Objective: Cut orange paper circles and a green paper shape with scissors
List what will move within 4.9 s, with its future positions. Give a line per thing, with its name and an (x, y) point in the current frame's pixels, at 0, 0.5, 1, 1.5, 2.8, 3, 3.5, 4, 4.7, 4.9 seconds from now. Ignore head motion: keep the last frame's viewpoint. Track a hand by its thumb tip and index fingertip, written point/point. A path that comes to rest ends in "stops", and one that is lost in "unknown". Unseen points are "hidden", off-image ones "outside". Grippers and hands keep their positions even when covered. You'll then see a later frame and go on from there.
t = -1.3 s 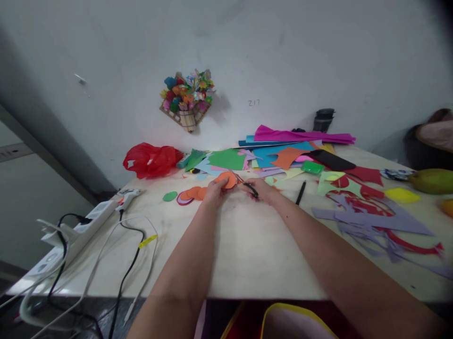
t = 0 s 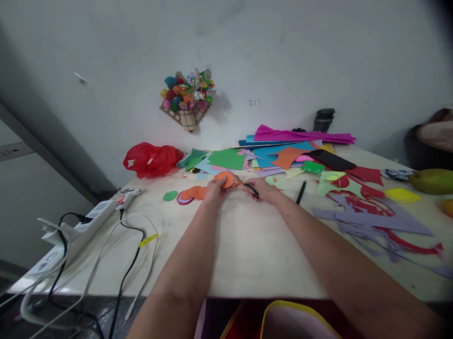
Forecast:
black-handled scissors: (248, 187) (248, 187) (248, 187) (248, 187) (249, 187) (248, 187) (249, 186) (254, 177) stops
orange paper circle: (225, 180) (226, 181) (227, 181) (226, 180) (227, 180) (226, 180) (226, 181) (231, 182) (239, 186) (236, 183)
left hand: (228, 176)/(227, 176) (231, 177)/(230, 176) (230, 177)/(230, 176) (229, 176)/(229, 176) (230, 177)/(230, 177) (231, 175)/(229, 176) (230, 176)/(229, 177) (236, 181)/(233, 181) (245, 187)/(238, 187) (241, 182)/(236, 182)
right hand: (234, 189)/(246, 191) (235, 188)/(245, 191) (234, 188)/(247, 191) (233, 188)/(247, 191) (235, 189)/(246, 191) (234, 189)/(247, 191) (236, 187)/(246, 189) (241, 178)/(250, 180) (245, 185)/(246, 175) (240, 182)/(246, 176)

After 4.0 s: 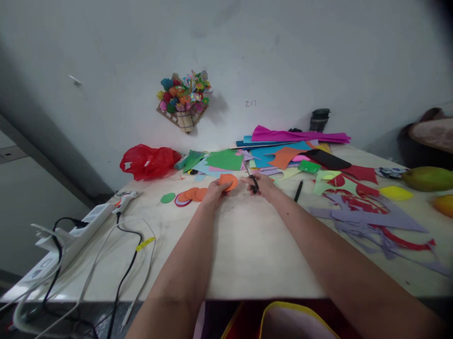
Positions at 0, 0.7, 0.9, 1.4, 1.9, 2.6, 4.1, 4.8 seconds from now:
black-handled scissors: (251, 178) (248, 177) (248, 177) (246, 186) stops
left hand: (234, 182)/(230, 182) (242, 188)/(236, 188) (239, 183)/(233, 183) (231, 178)/(229, 178) (228, 175)/(227, 173) stops
right hand: (239, 179)/(247, 181) (242, 185)/(244, 176) (237, 183)/(244, 177) (234, 185)/(240, 188) (231, 183)/(238, 188) (233, 182)/(238, 187) (233, 185)/(243, 189) (236, 188)/(242, 189)

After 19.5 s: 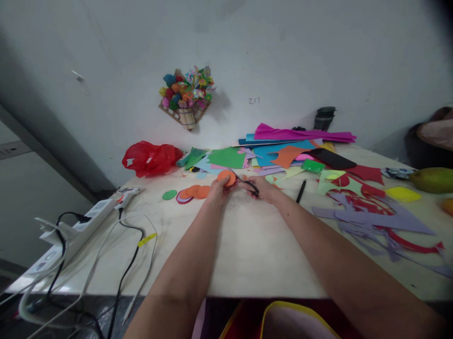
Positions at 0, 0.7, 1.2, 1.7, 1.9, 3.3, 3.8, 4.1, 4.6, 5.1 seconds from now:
black-handled scissors: (248, 186) (248, 183) (256, 174) (256, 175) (253, 177) (246, 183) (245, 183) (244, 182) (230, 191) (228, 191)
orange paper circle: (227, 178) (227, 177) (226, 173) (203, 182) hidden hidden hidden hidden hidden hidden
stack of orange and red paper circles: (193, 194) (193, 194) (193, 194) (193, 194) (199, 192) (217, 179) (222, 179) (217, 181) (204, 177) (196, 179)
orange paper scraps: hidden hidden (243, 181) (243, 181) (243, 181) (243, 181) (243, 181) (243, 181) (243, 181) (267, 185)
left hand: (231, 175)/(230, 173) (231, 175)/(229, 173) (230, 173)/(227, 172) (203, 175)/(201, 176) (197, 186)/(191, 180) (216, 180)/(210, 164) (223, 184)/(220, 177) (217, 183)/(213, 173) (202, 174)/(202, 174) (200, 176)/(203, 172)
right hand: (235, 186)/(243, 187) (236, 182)/(243, 183) (244, 172)/(250, 175) (245, 172)/(249, 175) (238, 176)/(247, 178) (234, 184)/(241, 186) (234, 184)/(239, 184) (237, 186)/(241, 186) (229, 194)/(231, 193) (236, 187)/(231, 184)

